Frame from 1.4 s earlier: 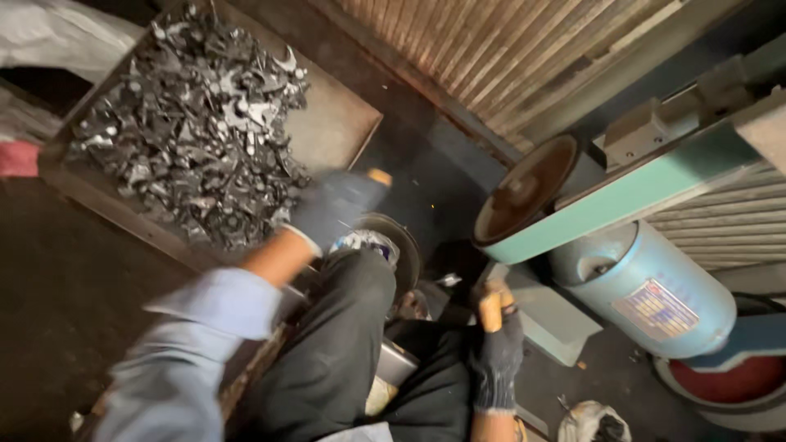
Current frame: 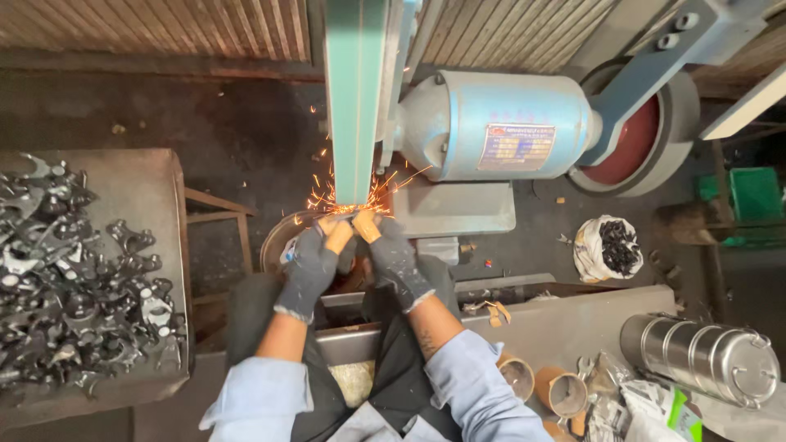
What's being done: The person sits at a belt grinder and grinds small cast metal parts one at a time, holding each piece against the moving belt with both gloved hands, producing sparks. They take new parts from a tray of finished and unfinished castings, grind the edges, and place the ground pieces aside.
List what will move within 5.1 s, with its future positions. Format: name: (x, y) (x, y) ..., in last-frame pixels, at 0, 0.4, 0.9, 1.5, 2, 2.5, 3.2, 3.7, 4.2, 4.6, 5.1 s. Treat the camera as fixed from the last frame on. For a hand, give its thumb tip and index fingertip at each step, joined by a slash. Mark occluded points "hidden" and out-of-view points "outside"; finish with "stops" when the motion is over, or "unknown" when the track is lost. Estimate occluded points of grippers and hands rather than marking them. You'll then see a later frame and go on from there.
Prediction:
fork-shaped metal casting: (345, 216) (365, 202) (376, 230) (364, 205) (361, 212) (374, 206) (361, 217) (368, 241) (366, 215) (366, 227) (369, 207)
left hand: (354, 223)/(358, 214) (369, 210)/(368, 202) (362, 248)/(360, 225) (368, 231)/(360, 228) (354, 221)/(353, 209) (371, 218)/(369, 207) (367, 221)/(376, 219) (367, 266)/(362, 231) (369, 227)/(381, 225) (374, 247)/(379, 230) (359, 243)/(362, 227)
right hand: (355, 216)/(354, 217) (375, 211)/(377, 207) (375, 236)/(385, 212) (374, 207)/(369, 208) (372, 215)/(368, 206) (389, 207)/(380, 210) (354, 240)/(350, 219) (354, 266)/(354, 245) (356, 242)/(355, 243) (380, 224)/(362, 226) (358, 218)/(356, 209)

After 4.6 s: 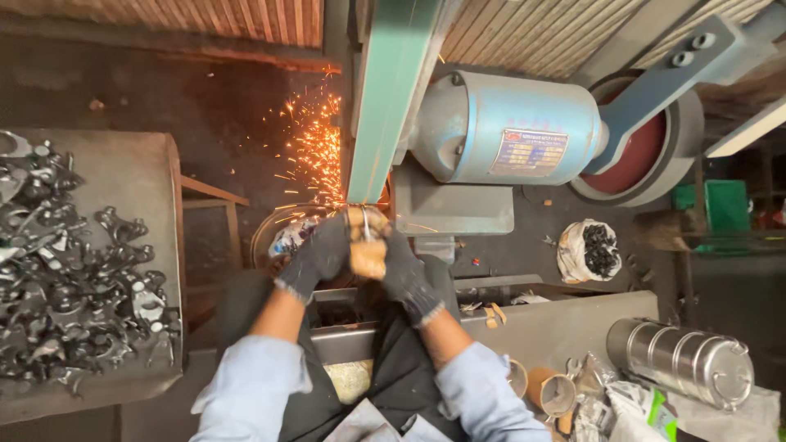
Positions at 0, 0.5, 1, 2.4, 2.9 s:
fork-shaped metal casting: (366, 223) (370, 204) (388, 199) hidden hidden
fork-shaped metal casting: (122, 227) (122, 227) (122, 227) hidden (341, 261)
left hand: (375, 245)/(379, 228) (358, 239)/(360, 223) (387, 218)/(396, 221) (160, 212)/(164, 206) (327, 262)/(317, 239)
right hand: (381, 221)/(362, 222) (360, 215)/(357, 205) (408, 190)/(395, 191) (325, 279)/(316, 274) (356, 262)/(358, 237)

